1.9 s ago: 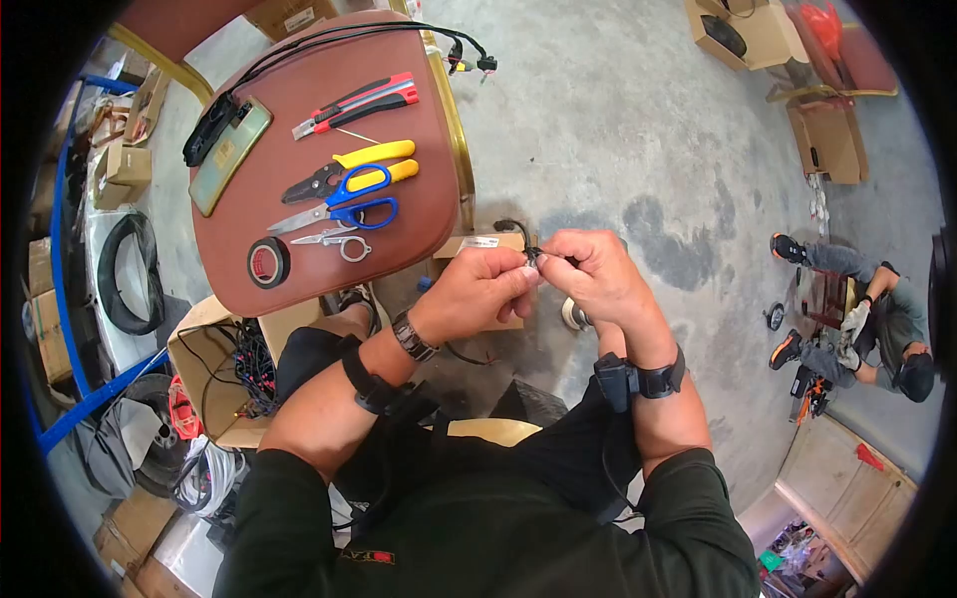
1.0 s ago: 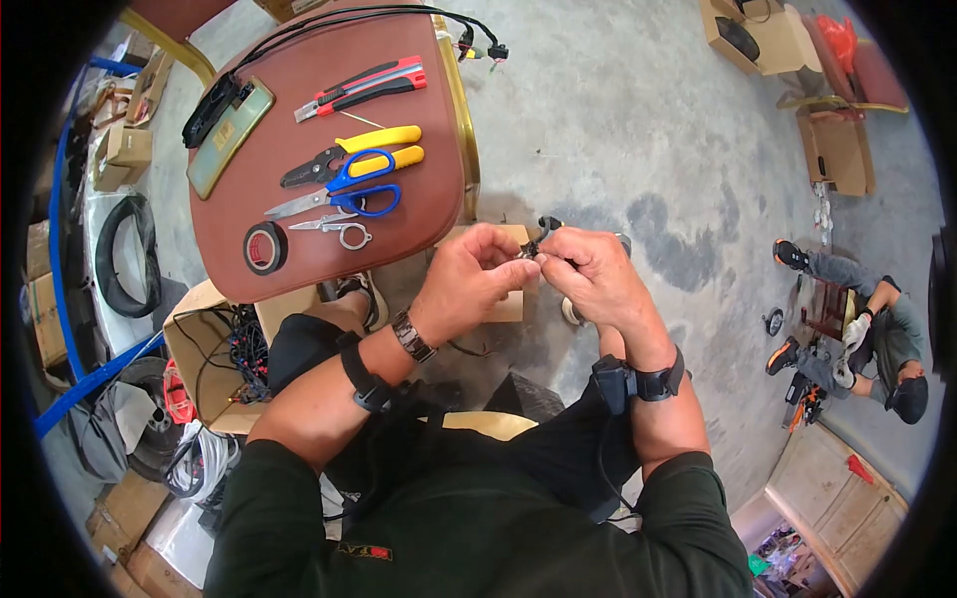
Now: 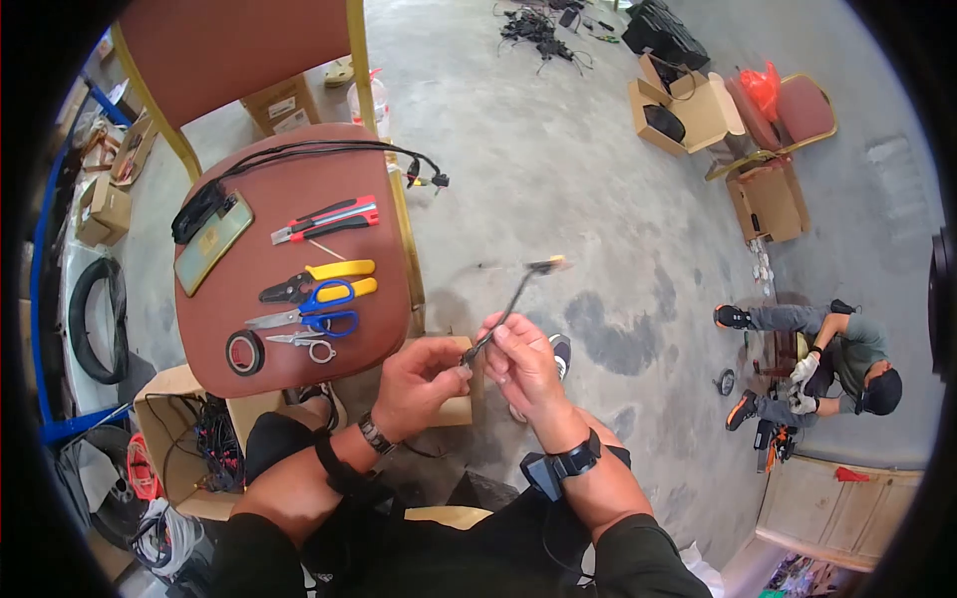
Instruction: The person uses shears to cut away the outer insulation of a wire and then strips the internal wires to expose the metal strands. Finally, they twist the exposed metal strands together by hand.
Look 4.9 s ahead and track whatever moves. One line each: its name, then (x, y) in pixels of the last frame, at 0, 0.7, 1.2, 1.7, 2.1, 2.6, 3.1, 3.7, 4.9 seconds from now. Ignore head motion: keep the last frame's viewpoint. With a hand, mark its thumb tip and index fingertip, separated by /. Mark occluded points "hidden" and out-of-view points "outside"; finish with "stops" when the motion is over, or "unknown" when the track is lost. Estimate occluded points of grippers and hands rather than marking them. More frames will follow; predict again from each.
black cable harness with connectors: (470, 354) (472, 350) (484, 366) (483, 371) (481, 379) (479, 384) (482, 392) (479, 401) (466, 361)
left hand: (463, 373)/(462, 350) (455, 355)/(463, 339) (468, 368)/(476, 366) (467, 371)/(479, 369) (468, 380)/(480, 377) (482, 404)/(490, 400) (481, 413)/(485, 413) (480, 423)/(478, 421) (466, 375)/(468, 374)
right hand: (503, 327)/(487, 317) (491, 340)/(485, 340) (487, 336)/(487, 346) (491, 330)/(489, 345) (484, 333)/(485, 347) (480, 335)/(484, 355) (469, 344)/(477, 370) (448, 371)/(445, 400) (478, 358)/(480, 361)

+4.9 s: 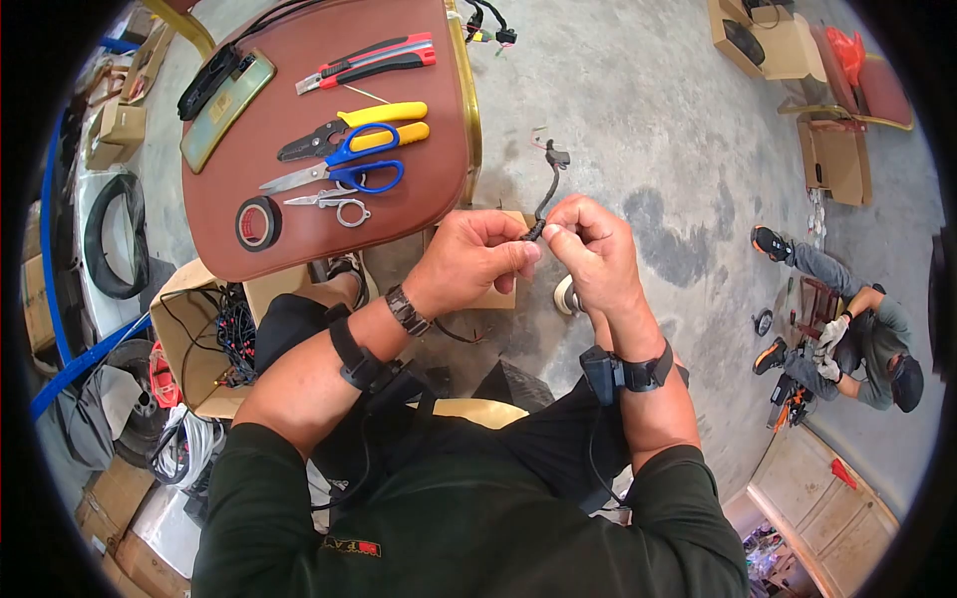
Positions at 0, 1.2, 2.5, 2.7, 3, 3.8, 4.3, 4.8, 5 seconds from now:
black cable harness with connectors: (535, 232) (464, 284) (467, 282) (500, 274) (544, 212) (540, 191) stops
small silver scissors: (329, 202) (329, 202) (450, 258) (499, 258) (602, 215) (565, 216) (565, 221) stops
left hand: (535, 249)/(536, 249) (465, 301)/(459, 304) (475, 268)/(487, 258) (516, 261)/(522, 254) (544, 227)/(543, 224) (540, 219)/(542, 206) (535, 223)/(538, 214) stops
right hand: (550, 230)/(552, 234) (365, 191)/(340, 182) (480, 276)/(444, 247) (518, 279)/(501, 245) (592, 243)/(593, 218) (577, 246)/(582, 203) (578, 249)/(579, 215) (568, 260)/(576, 216) (567, 258)/(576, 215)

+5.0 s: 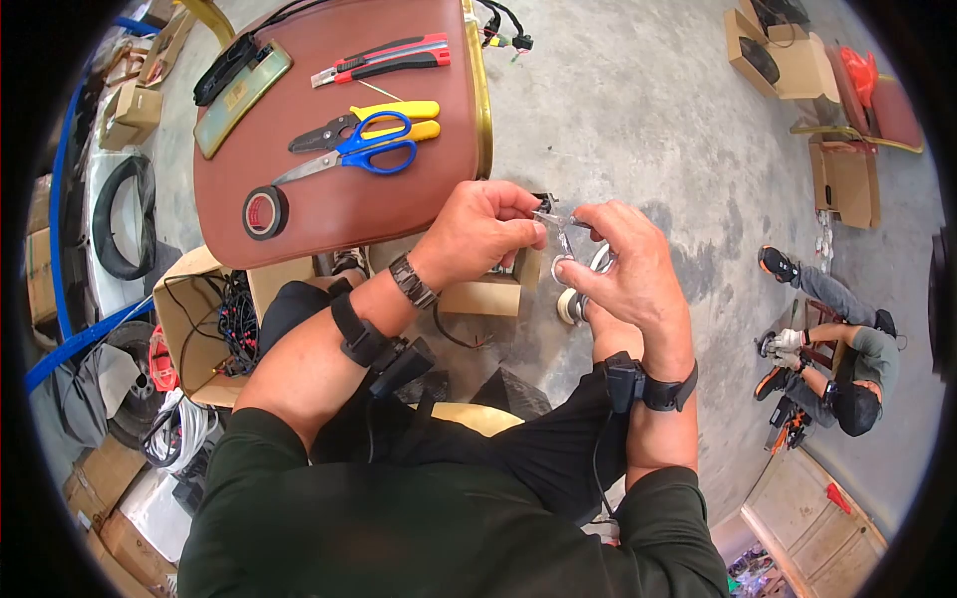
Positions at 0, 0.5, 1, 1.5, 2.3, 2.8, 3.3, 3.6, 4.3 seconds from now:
black cable harness with connectors: (543, 200) (542, 204) (540, 197) (540, 189) (540, 188) (538, 198) (539, 206) (550, 236) (540, 218)
small silver scissors: (567, 230) (569, 233) (586, 221) (565, 230) (563, 230) (554, 238) (559, 237) (564, 244) (573, 262)
left hand: (540, 227)/(541, 218) (541, 231)/(541, 225) (539, 216)/(539, 212) (535, 211)/(538, 195) (541, 213)/(540, 198) (541, 230)/(535, 222) (538, 233)/(533, 225) (544, 253)/(543, 238) (538, 233)/(542, 229)
right hand: (572, 266)/(583, 223) (576, 261)/(583, 235) (583, 258)/(596, 225) (564, 269)/(579, 239) (564, 268)/(581, 239) (549, 272)/(571, 263) (556, 267)/(575, 253) (564, 265)/(576, 248) (575, 291)/(596, 273)

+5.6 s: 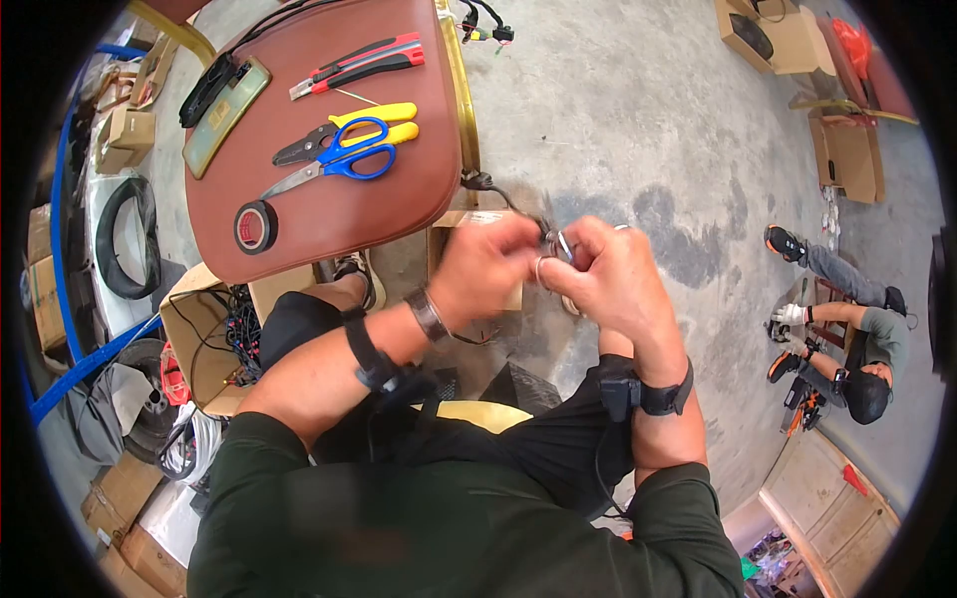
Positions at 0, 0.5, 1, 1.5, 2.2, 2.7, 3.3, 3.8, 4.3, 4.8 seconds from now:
black cable harness with connectors: (543, 232) (528, 220) (536, 217) (530, 200) (530, 196) (531, 195) (524, 204) (510, 262) (505, 241) (515, 229)
small silver scissors: (555, 241) (578, 211) (558, 214) (571, 233) (565, 237) (558, 244) (552, 241) (548, 291) (543, 276) (543, 272)
left hand: (542, 258)/(536, 244) (533, 240)/(533, 236) (525, 214)/(539, 226) (515, 194)/(535, 204) (533, 214)/(538, 208) (537, 220)/(537, 211) (526, 229)/(522, 221) (493, 281)/(501, 264) (504, 255)/(514, 263) (519, 248)/(526, 251)
right hand: (551, 263)/(574, 252) (572, 245)/(586, 228) (562, 247)/(563, 225) (576, 266)/(581, 233) (571, 267)/(578, 241) (554, 272)/(576, 256) (553, 268)/(574, 255) (566, 316)/(573, 299) (557, 300)/(562, 280) (541, 304)/(567, 286)

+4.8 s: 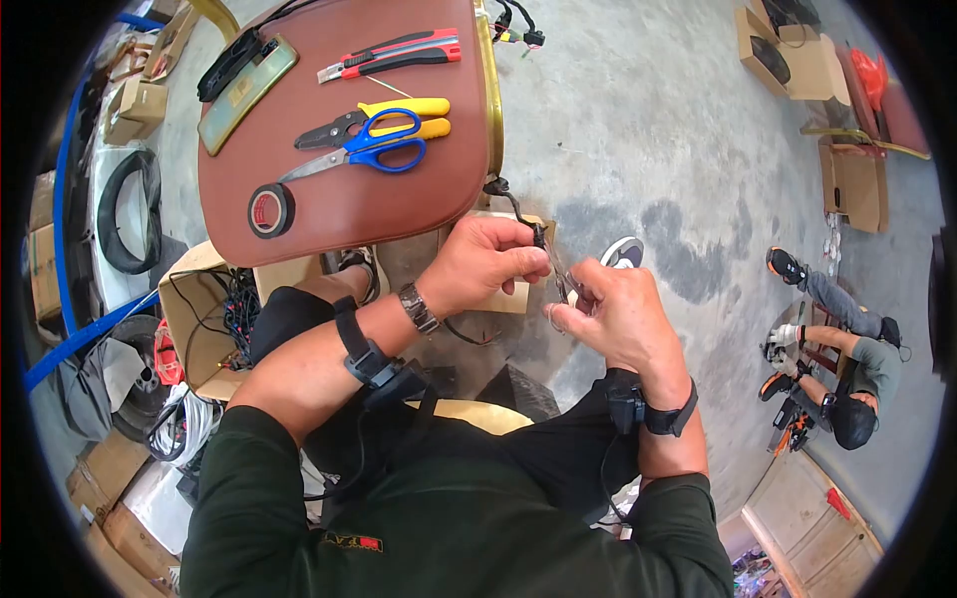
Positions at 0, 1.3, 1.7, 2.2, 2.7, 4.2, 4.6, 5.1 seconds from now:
black cable harness with connectors: (538, 235) (528, 270) (526, 280) (541, 252) (533, 262) stops
small silver scissors: (562, 280) (561, 298) (559, 309) (560, 287) stops
left hand: (541, 254)/(547, 257) (527, 288)/(511, 281) (520, 300)/(514, 293) (544, 273)/(534, 279) (534, 284)/(518, 277) (521, 269)/(523, 285) (517, 262)/(527, 282) (534, 278)/(537, 288)
right hand: (558, 311)/(584, 295) (575, 321)/(587, 309) (570, 334)/(582, 320) (555, 321)/(586, 309) (557, 321)/(580, 309) (575, 331)/(582, 310) (568, 319)/(573, 296) (568, 326)/(578, 309)

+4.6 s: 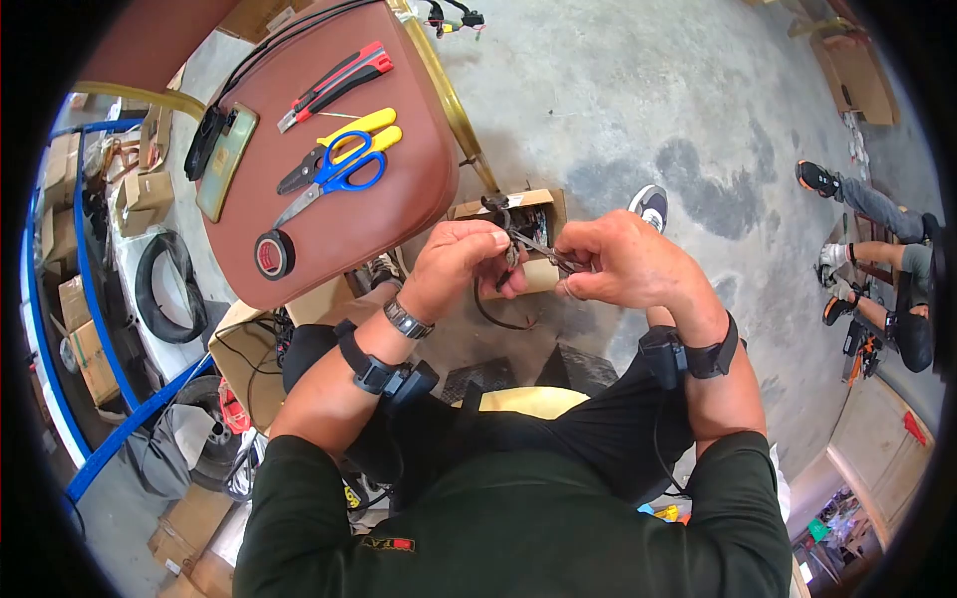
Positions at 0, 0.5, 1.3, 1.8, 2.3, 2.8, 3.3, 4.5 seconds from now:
black cable harness with connectors: (508, 236) (514, 237) (516, 238) (514, 274) (517, 282) (524, 254) (524, 257) (505, 257)
small silver scissors: (550, 256) (556, 259) (541, 259) (548, 287) (554, 299) (545, 271) (549, 279) (574, 257)
left hand: (500, 241)/(519, 258) (523, 252)/(532, 262) (530, 255)/(511, 266) (516, 297)/(491, 295) (516, 307)/(495, 300) (532, 271)/(508, 273) (529, 282)/(506, 285) (513, 276)/(502, 287)
right hand: (571, 285)/(572, 261) (571, 293)/(581, 272) (545, 291)/(575, 268) (568, 307)/(582, 291) (577, 320)/(591, 302) (553, 305)/(584, 286) (557, 308)/(585, 290) (594, 273)/(597, 255)

